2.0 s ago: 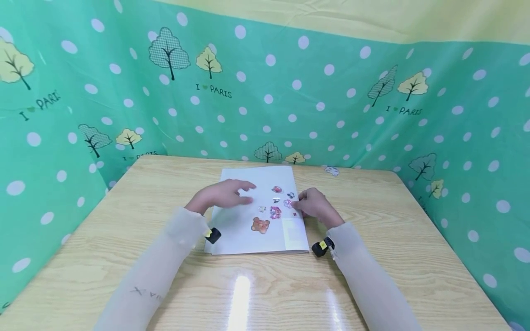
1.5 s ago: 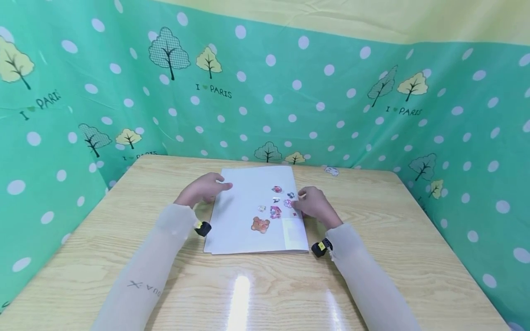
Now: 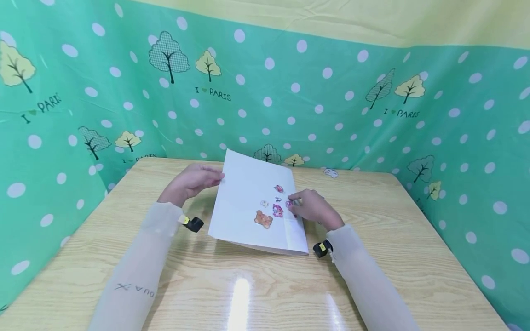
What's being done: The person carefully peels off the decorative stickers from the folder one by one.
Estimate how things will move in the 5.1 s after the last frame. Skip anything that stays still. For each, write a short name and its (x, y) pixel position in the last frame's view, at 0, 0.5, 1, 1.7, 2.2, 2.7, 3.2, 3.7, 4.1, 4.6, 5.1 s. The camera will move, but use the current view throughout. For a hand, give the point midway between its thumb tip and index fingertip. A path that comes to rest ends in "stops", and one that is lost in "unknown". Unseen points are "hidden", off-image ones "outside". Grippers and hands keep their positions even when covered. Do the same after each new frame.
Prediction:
large magenta cartoon sticker: (277, 211) (277, 211) (278, 206) (278, 204) (284, 200) (314, 196) (312, 209) hidden hidden hidden hidden
right hand: (285, 204) (287, 201) (278, 214) (280, 210) (286, 202) (315, 201) (313, 214) (304, 213) (294, 217) stops

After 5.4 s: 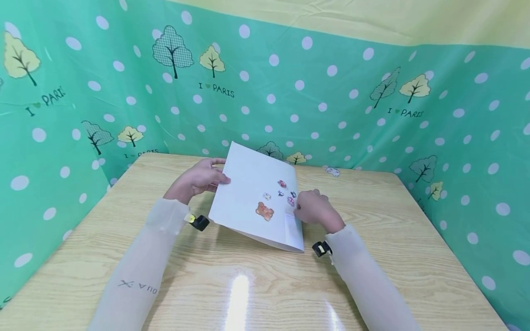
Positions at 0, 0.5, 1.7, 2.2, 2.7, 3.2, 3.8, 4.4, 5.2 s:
orange teddy bear sticker: (264, 211) (264, 211) (264, 211) (264, 211) (264, 211) (261, 210) (260, 207) (282, 189) (309, 200)
right hand: (297, 216) (304, 216) (303, 215) (285, 206) (265, 209) (261, 218) (260, 214) (282, 195) (311, 209)

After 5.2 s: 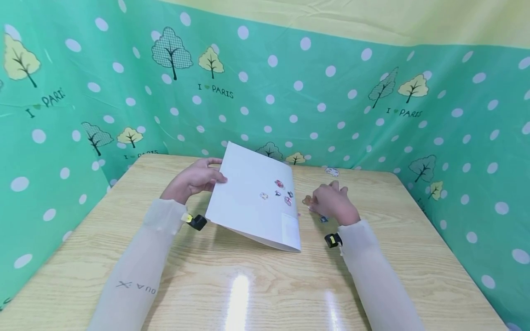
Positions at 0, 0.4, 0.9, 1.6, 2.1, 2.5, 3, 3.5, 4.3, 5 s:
round pink cartoon sticker: (288, 200) (288, 200) (288, 200) (288, 200) (289, 200) (288, 200) (288, 201) (291, 201) (304, 210) (302, 212)
right hand: (310, 209) (304, 203) (286, 202) (287, 203) (287, 202) (287, 203) (288, 203) (290, 205) (308, 209) (304, 215)

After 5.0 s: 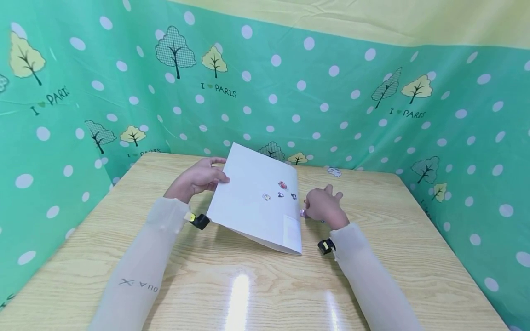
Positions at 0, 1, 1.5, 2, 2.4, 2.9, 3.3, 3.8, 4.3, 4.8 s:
small dark teal sticker: (294, 196) (293, 196) (293, 195) (294, 196) (295, 194) (306, 195) (303, 204) hidden hidden hidden
right hand: (306, 215) (293, 198) (290, 197) (295, 195) (297, 193) (305, 195) (304, 207) (302, 205) (284, 195) (275, 197)

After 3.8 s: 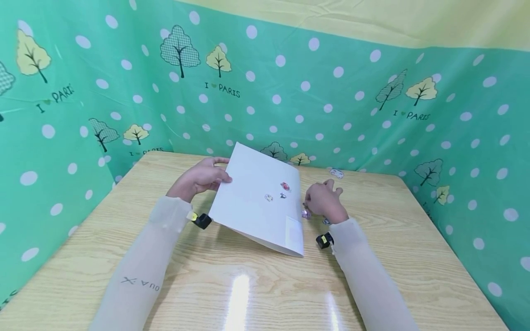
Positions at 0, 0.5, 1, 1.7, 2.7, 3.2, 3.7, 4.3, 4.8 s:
small dark purple sticker: (283, 196) (283, 196) (282, 195) (283, 193) (304, 205) hidden hidden hidden hidden
right hand: (305, 206) (286, 196) (278, 197) (281, 191) (306, 208) (303, 208) (289, 194) (282, 190) (282, 190)

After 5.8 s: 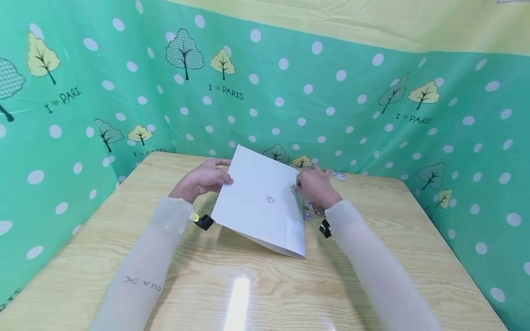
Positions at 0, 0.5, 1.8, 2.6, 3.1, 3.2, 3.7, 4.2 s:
red and pink cartoon sticker: (294, 188) (308, 200) hidden hidden hidden hidden hidden hidden
right hand: (293, 191) (307, 202) (298, 194) (276, 199) (268, 202) stops

